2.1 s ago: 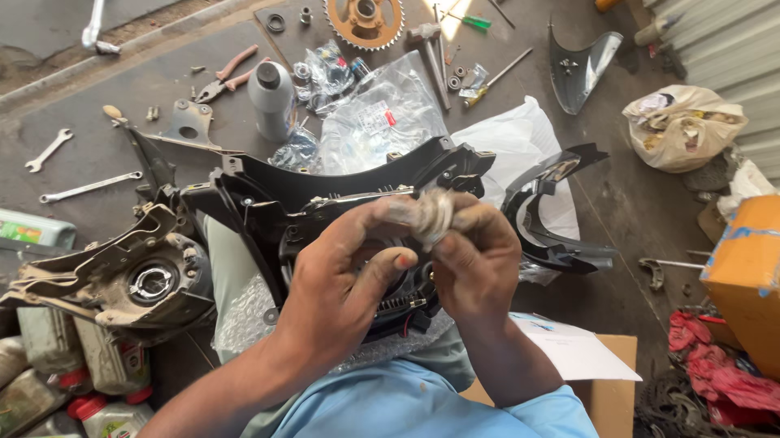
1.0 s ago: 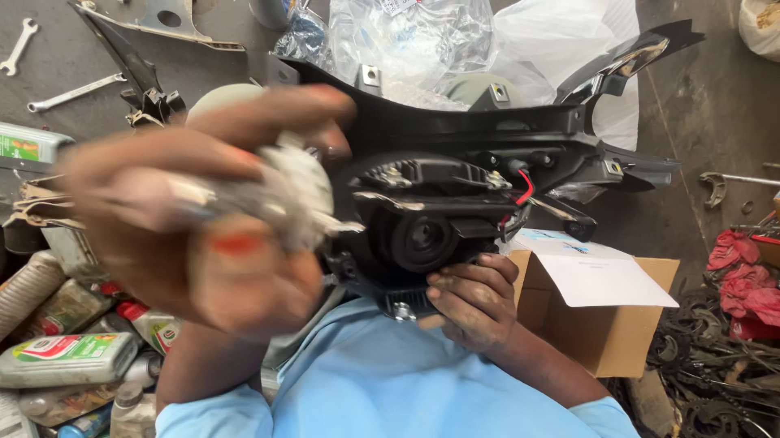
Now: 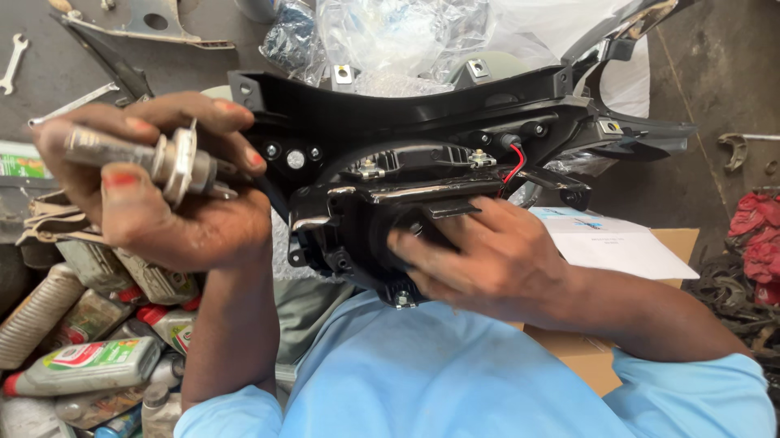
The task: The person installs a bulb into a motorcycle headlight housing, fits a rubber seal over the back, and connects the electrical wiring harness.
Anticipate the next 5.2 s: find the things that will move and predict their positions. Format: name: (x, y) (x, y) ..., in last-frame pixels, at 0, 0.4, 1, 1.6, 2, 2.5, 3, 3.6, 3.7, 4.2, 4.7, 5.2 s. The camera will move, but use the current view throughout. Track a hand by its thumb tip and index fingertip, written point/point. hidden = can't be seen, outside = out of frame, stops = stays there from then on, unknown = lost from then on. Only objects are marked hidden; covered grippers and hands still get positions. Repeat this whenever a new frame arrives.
halogen headlight bulb: (158, 162) (146, 161) (155, 171) (174, 164) (189, 163) (194, 167) (177, 184) (463, 353) (453, 333) (519, 251) (433, 226) (412, 226)
black motorcycle headlight housing: (408, 173) (401, 171) (408, 171) (408, 158) (407, 153) (412, 157) (403, 183) (381, 192) (381, 192) (407, 183) (411, 178) (412, 175)
round black rubber seal: (411, 235) (513, 311) (495, 276) (495, 276) (495, 276) (495, 276) (495, 276) (495, 276) (495, 276) (495, 276) hidden hidden
left hand: (127, 164)/(134, 128) (108, 172)/(118, 124) (106, 186)/(144, 131) (126, 175)/(160, 123) (150, 164)/(167, 125) (159, 203)/(162, 133) (145, 197)/(154, 151) (450, 363)/(444, 330) (442, 337)/(431, 318) (404, 249)/(402, 211) (394, 247)/(391, 215) (394, 242)/(396, 211)
right hand: (418, 263)/(393, 232) (518, 339)/(513, 277) (481, 214)/(476, 203) (487, 210)/(486, 213) (487, 210)/(483, 210) (468, 221)/(448, 196) (416, 268)/(398, 259) (429, 352)/(454, 293) (434, 344)/(466, 282) (521, 269)/(544, 228) (439, 248)/(445, 214) (444, 243)/(423, 214)

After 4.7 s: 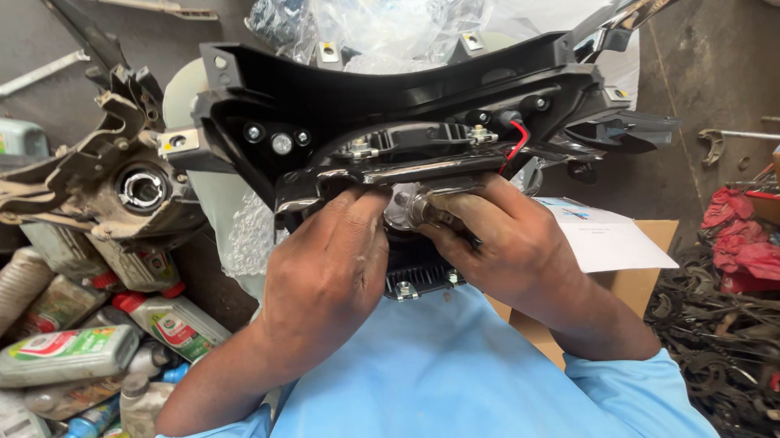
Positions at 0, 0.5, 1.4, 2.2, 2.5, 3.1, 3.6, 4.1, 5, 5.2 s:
halogen headlight bulb: (420, 209) (399, 208) (405, 205) (402, 198) (400, 198) (401, 197) (397, 201) (406, 187) (426, 192) hidden
left hand: (379, 230)/(378, 195) (379, 226)/(383, 192) (380, 222)/(381, 195) (383, 220)/(384, 188) (381, 221)/(381, 189) (381, 222)/(382, 190) (381, 219)/(382, 188) (333, 205)/(339, 181) (413, 246)/(443, 188) (409, 232)/(440, 190)
right hand: (426, 233)/(434, 197) (431, 229)/(411, 197) (422, 234)/(439, 188) (428, 200)/(433, 186) (421, 203)/(432, 202) (440, 195)/(443, 177) (414, 216)/(415, 185) (429, 274)/(442, 260) (419, 276)/(431, 260) (416, 279)/(427, 263)

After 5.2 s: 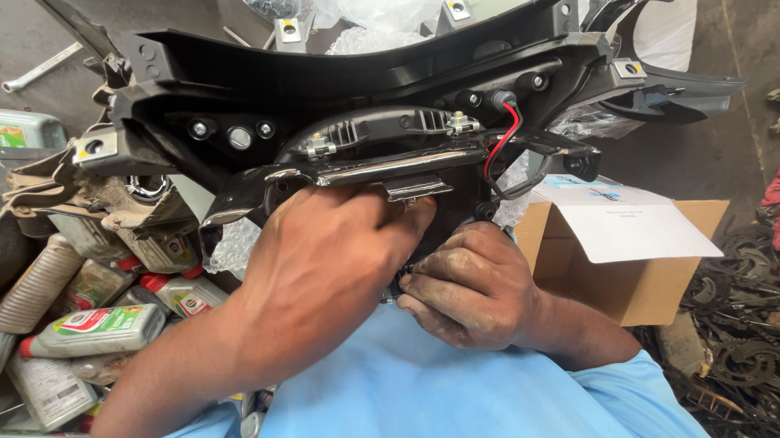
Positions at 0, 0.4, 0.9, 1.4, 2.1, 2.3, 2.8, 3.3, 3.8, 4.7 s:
left hand: (383, 248)/(417, 201) (372, 238)/(384, 211) (355, 239)/(381, 193) (396, 228)/(391, 227) (383, 251)/(372, 246) (413, 238)/(403, 243) (391, 227)/(391, 216) (400, 281)/(383, 255) (408, 297)/(380, 274) (398, 301)/(380, 280)
right hand: (394, 294)/(406, 279) (395, 294)/(408, 277) (398, 298)/(407, 279) (400, 294)/(407, 281) (390, 298)/(404, 287) (395, 294)/(403, 286) (400, 297)/(406, 285) (425, 302)/(422, 292) (452, 223)/(404, 198) (447, 215)/(414, 195)

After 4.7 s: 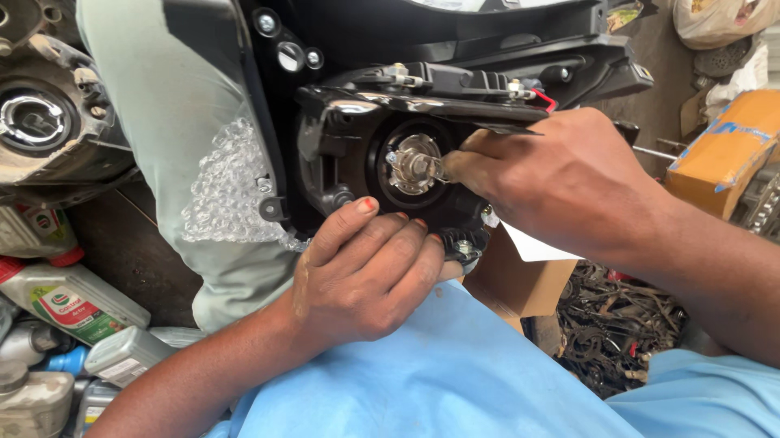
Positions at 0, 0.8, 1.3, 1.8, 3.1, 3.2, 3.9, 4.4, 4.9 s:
black motorcycle headlight housing: (420, 109) (420, 103) (414, 109) (416, 106) (413, 117) (410, 123) (446, 115) (410, 123) (412, 113)
round black rubber seal: (485, 242) (485, 242) (485, 242) (485, 242) (485, 242) (485, 242) (475, 252) (459, 215) (421, 177)
left hand: (449, 262)/(430, 242) (441, 249)/(430, 239) (453, 261)/(432, 242) (459, 254)/(432, 236) (437, 255)/(430, 246) (430, 251)/(434, 245) (437, 303)/(410, 265) (391, 257)/(354, 265) (405, 252)/(350, 267)
right hand: (491, 182)/(459, 162) (498, 168)/(474, 161) (511, 181)/(479, 170) (491, 176)/(474, 158) (497, 198)/(480, 180) (536, 249)/(554, 228) (478, 282)/(508, 227) (485, 270)/(521, 171) (441, 236)/(444, 157)

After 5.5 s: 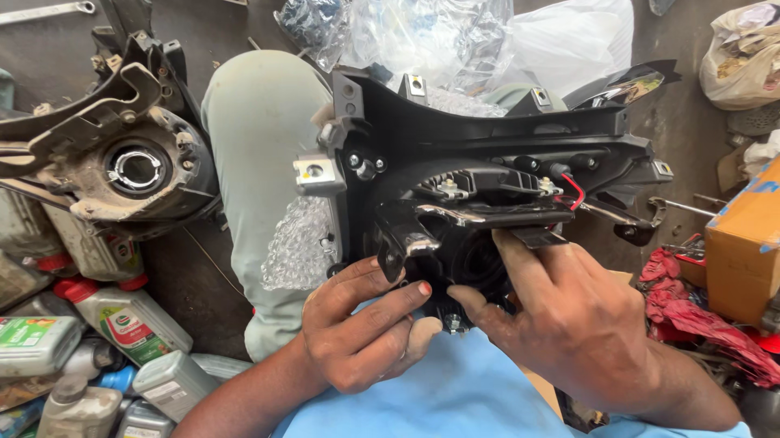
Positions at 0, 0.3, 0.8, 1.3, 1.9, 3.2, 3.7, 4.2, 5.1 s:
black motorcycle headlight housing: (469, 201) (469, 199) (469, 209) (475, 209) (471, 202) (463, 208) (470, 216) (478, 228) (483, 209)
round black rubber seal: (473, 258) (470, 252) (481, 261) (476, 269) (484, 263) (469, 257) (445, 251) (460, 261) (454, 242)
left hand: (439, 314)/(398, 323) (441, 308)/(399, 315) (467, 276)/(461, 239) (475, 264)/(468, 241) (471, 258)/(476, 249) (451, 302)/(449, 302) (452, 314)/(449, 314) (451, 327)/(451, 323) (442, 319)/(427, 287)
right hand: (460, 290)/(495, 220) (458, 288)/(485, 224) (491, 280)/(514, 234) (470, 298)/(511, 235) (468, 305)/(511, 238) (512, 298)/(489, 279) (507, 280)/(473, 234) (529, 332)/(482, 285) (570, 258)/(577, 245)

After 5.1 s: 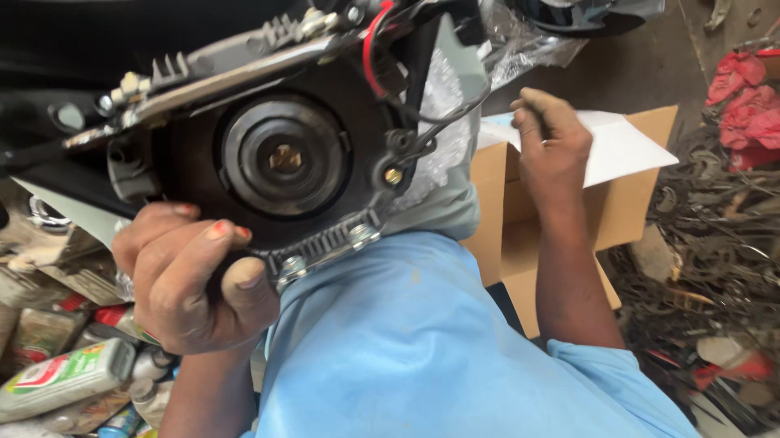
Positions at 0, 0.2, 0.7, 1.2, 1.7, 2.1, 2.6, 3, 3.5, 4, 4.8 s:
halogen headlight bulb: (285, 158) (279, 149) (263, 125) (242, 116) (255, 113) (257, 123) (261, 129) (260, 132) (289, 156) stops
black motorcycle headlight housing: (256, 103) (252, 82) (230, 37) (213, 65) (247, 84) (256, 101) (263, 112) (218, 84) (225, 96) (231, 103) (230, 84)
round black rubber seal: (284, 158) (280, 148) (264, 121) (236, 108) (255, 105) (263, 118) (268, 127) (256, 129) (271, 160) (267, 163) (270, 148)
small pale blue rag: hidden hidden hidden hidden (543, 137) (530, 240) (503, 212) (447, 244) (375, 129) (305, 167) (660, 18)
left hand: (256, 261)/(224, 231) (229, 257)/(196, 220) (261, 239)/(235, 183) (224, 230)/(217, 174) (235, 220)/(225, 171) (243, 227)/(235, 176) (256, 246)/(243, 183) (258, 246)/(243, 193) (340, 280)/(272, 200) (331, 265)/(270, 198) (310, 232)/(254, 176)
right hand: (521, 111)/(525, 91) (522, 89)/(525, 73) (414, 2)/outside unknown

